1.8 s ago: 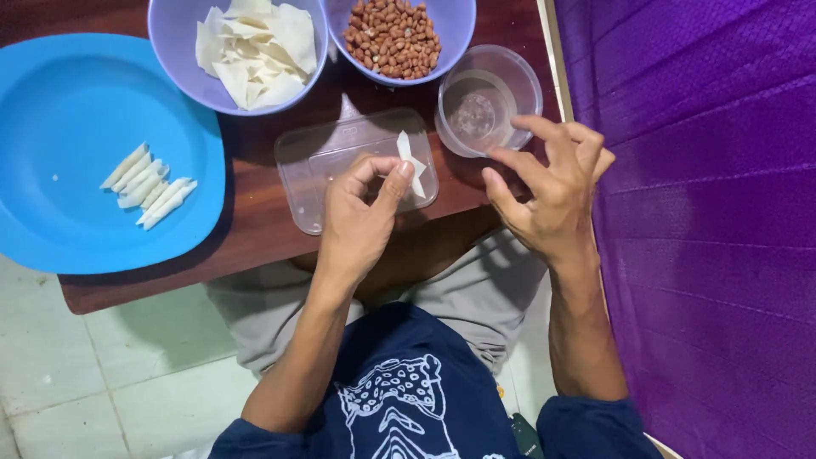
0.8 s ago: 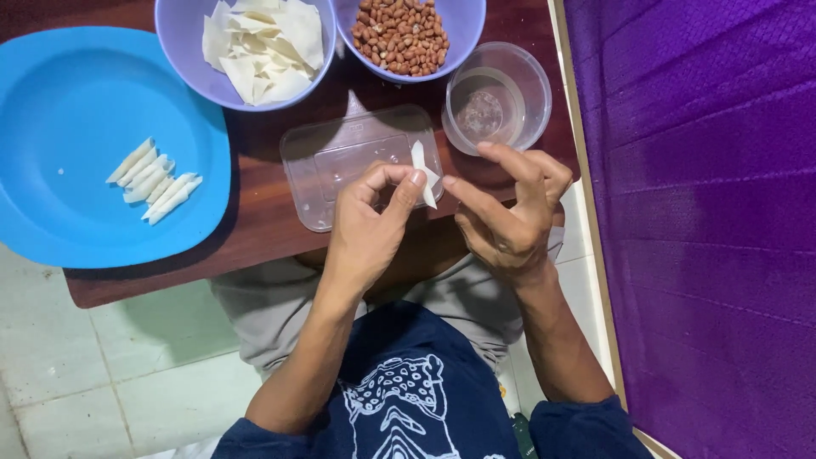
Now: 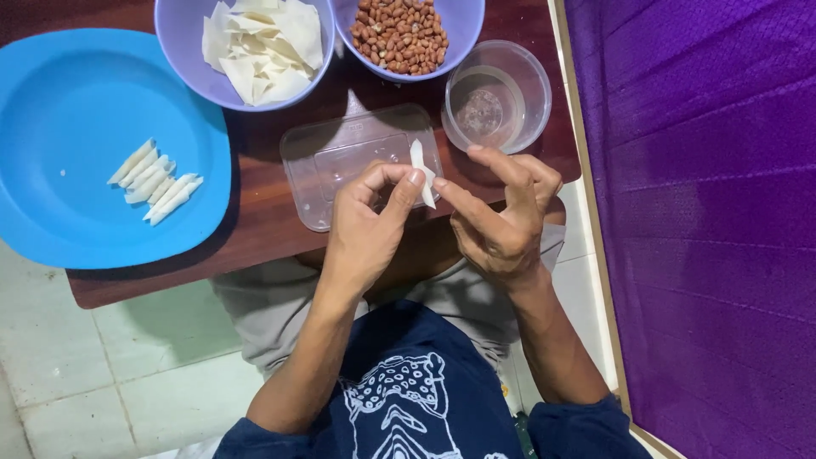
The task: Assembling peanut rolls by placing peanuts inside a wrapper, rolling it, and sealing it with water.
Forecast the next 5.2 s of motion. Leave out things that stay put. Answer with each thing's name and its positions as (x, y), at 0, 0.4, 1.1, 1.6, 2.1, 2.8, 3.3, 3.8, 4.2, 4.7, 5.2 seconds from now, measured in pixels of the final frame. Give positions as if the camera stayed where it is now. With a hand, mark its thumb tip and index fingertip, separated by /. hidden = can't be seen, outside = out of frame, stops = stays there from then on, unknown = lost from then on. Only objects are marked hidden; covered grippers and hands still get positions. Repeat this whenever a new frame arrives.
rolled white wrapper: (422, 173) (420, 176) (421, 184) (415, 185) (407, 186) (410, 199) (407, 195) (405, 200) (398, 196) (400, 199) (389, 198)
left hand: (421, 171)/(430, 183) (419, 173)/(429, 184) (433, 186)/(436, 190) (427, 190)/(418, 181) (424, 194)/(412, 189) (424, 205)/(416, 198) (418, 203)/(413, 197) (409, 204)/(406, 199) (404, 203)/(403, 200) (401, 204)/(401, 199) (396, 201)/(392, 197)
right hand: (463, 191)/(436, 183) (454, 188)/(444, 174) (437, 201)/(447, 158) (438, 208)/(453, 169) (419, 220)/(441, 192) (431, 213)/(422, 186) (432, 215)/(416, 204) (451, 214)/(429, 208) (435, 215)/(404, 209) (443, 214)/(416, 202) (422, 223)/(399, 213)

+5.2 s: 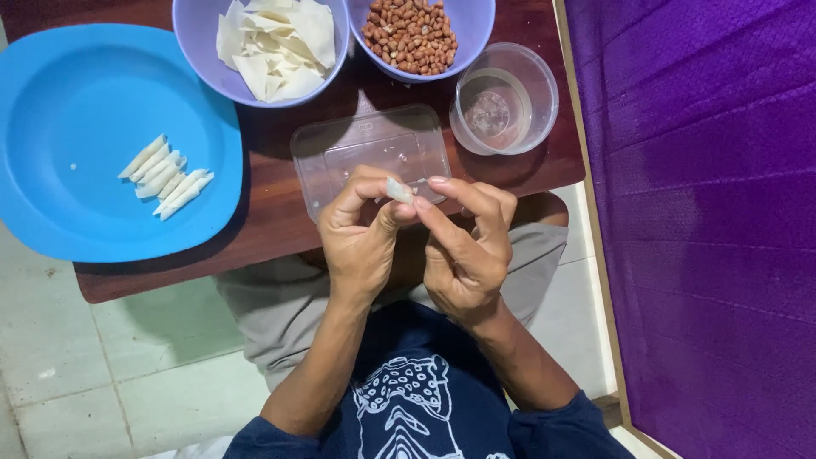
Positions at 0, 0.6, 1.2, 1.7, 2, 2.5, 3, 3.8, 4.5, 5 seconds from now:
rolled white wrapper: (403, 193) (403, 198) (400, 200) (396, 201) (373, 220) (182, 207) (124, 150) (132, 150) stops
left hand: (410, 196)/(405, 193) (420, 204)/(411, 199) (408, 208)/(403, 201) (415, 210)/(407, 204) (393, 225)/(377, 205) (127, 231)/(116, 218) (96, 162)/(65, 124) (91, 160)/(74, 114) (125, 114)/(113, 75) (194, 87)/(194, 51)
right hand: (435, 218)/(413, 206) (439, 206)/(412, 194) (444, 219)/(414, 216) (430, 219)/(404, 205) (400, 235)/(380, 216) (185, 217)/(171, 205) (119, 130)/(124, 144) (123, 117)/(111, 136) (223, 27)/(240, 46) (298, 36)/outside

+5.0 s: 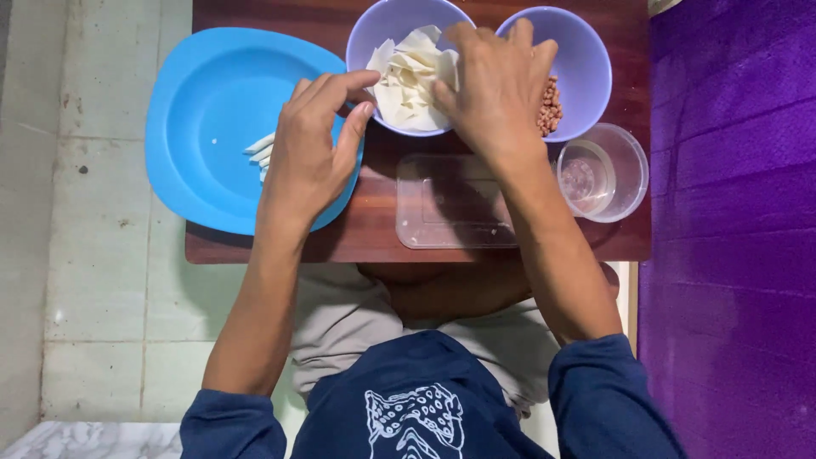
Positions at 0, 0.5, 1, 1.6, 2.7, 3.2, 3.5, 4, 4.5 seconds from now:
square white wrapper: hidden (463, 72) (415, 57) (459, 160) (478, 189) (479, 195) (480, 195) (490, 199) (501, 209)
left hand: (368, 106)/(379, 78) (396, 113)/(406, 92) (392, 46)/(395, 52) (449, 160)/(451, 151) (469, 180)/(474, 170) (449, 185)/(455, 181) (469, 186)/(470, 181) (488, 187)/(484, 189) (494, 200)/(499, 193)
right hand: (438, 79)/(454, 37) (463, 64)/(467, 16) (442, 91)/(448, 34) (468, 163)/(487, 122) (502, 190)/(522, 157) (479, 234)/(487, 212) (494, 201)/(498, 181) (492, 195)/(511, 162) (500, 203)/(526, 166)

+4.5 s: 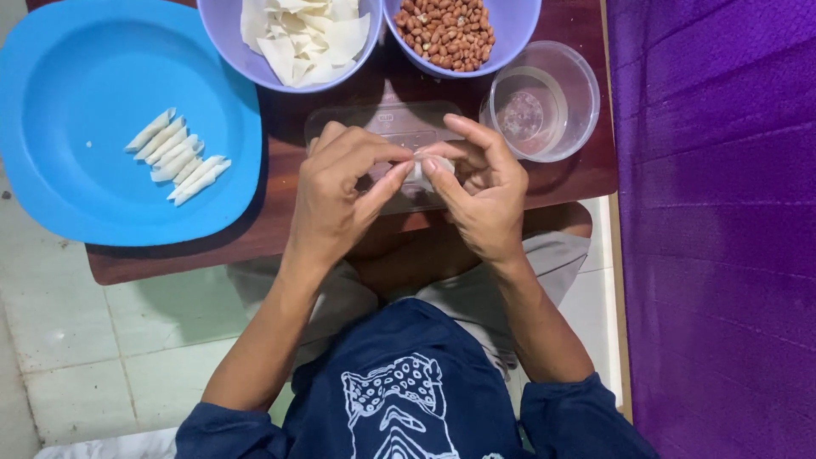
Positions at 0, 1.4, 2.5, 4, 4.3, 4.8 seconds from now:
square white wrapper: (428, 171) (419, 191) (394, 172) (394, 166) (394, 165) (403, 166)
left hand: (411, 164)/(416, 155) (405, 179)/(406, 173) (355, 143)/(369, 144) (389, 172)/(382, 163) (389, 171)/(382, 162) (393, 137)/(393, 122)
right hand: (427, 164)/(449, 115) (413, 180)/(429, 120) (420, 147)/(418, 110) (409, 163)/(401, 115) (406, 165)/(399, 118) (451, 126)/(452, 123)

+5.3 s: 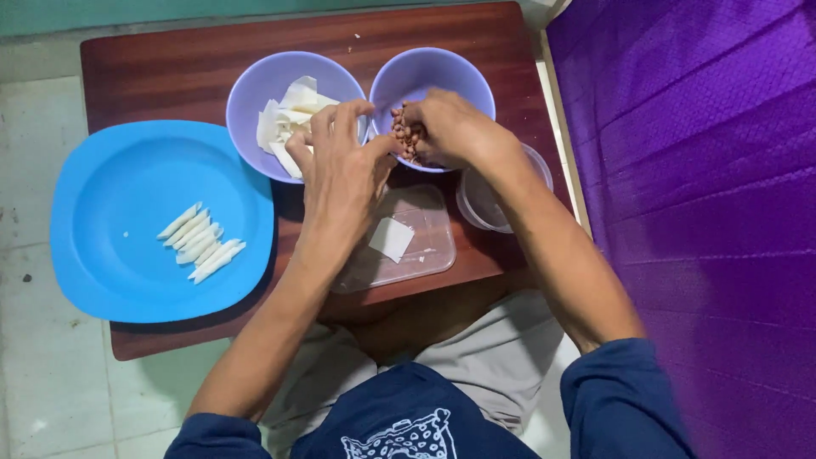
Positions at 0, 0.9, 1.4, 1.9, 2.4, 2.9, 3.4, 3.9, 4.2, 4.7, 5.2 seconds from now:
left hand: (394, 160)/(401, 151) (397, 159)/(399, 152) (397, 161)/(400, 151) (395, 160)/(402, 150) (397, 158)/(401, 149) (395, 162)/(400, 155) (382, 204)/(388, 190) (386, 259)/(382, 258) (387, 254)/(381, 258) stops
right hand: (416, 144)/(420, 137) (452, 122)/(443, 125) (448, 121)/(447, 128) (446, 128)/(434, 125) (444, 127)/(450, 137) (450, 123)/(448, 125) (440, 180)/(427, 173) (397, 258)/(396, 259) (397, 258)/(391, 255) stops

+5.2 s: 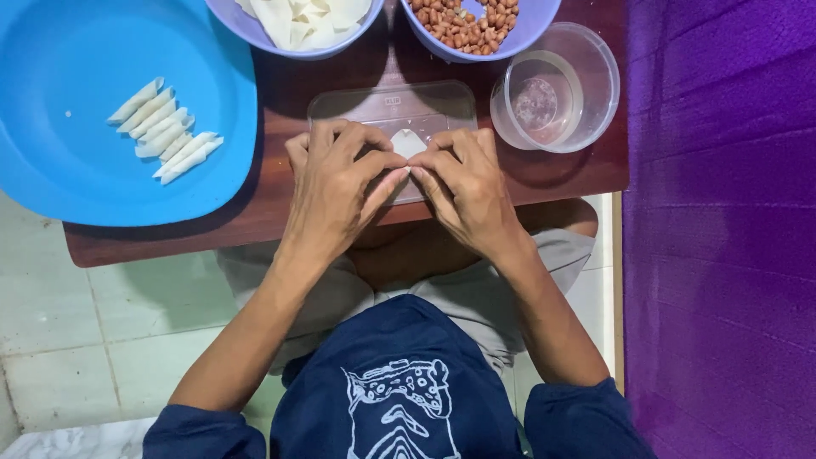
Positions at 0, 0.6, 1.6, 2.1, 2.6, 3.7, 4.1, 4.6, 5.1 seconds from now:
left hand: (407, 168)/(399, 168) (401, 167)/(398, 158) (403, 167)/(396, 167) (403, 165)/(394, 166) (400, 163)/(392, 165) (399, 155)/(393, 157) (399, 150)/(390, 153) (397, 147)/(390, 147) (395, 140)/(393, 137)
right hand: (415, 166)/(409, 166) (411, 172)/(406, 168) (410, 166)/(408, 163) (409, 167)/(406, 163) (408, 164)/(406, 158) (408, 152)/(407, 151) (408, 146)/(405, 143) (406, 146)/(403, 144) (406, 136)/(407, 137)

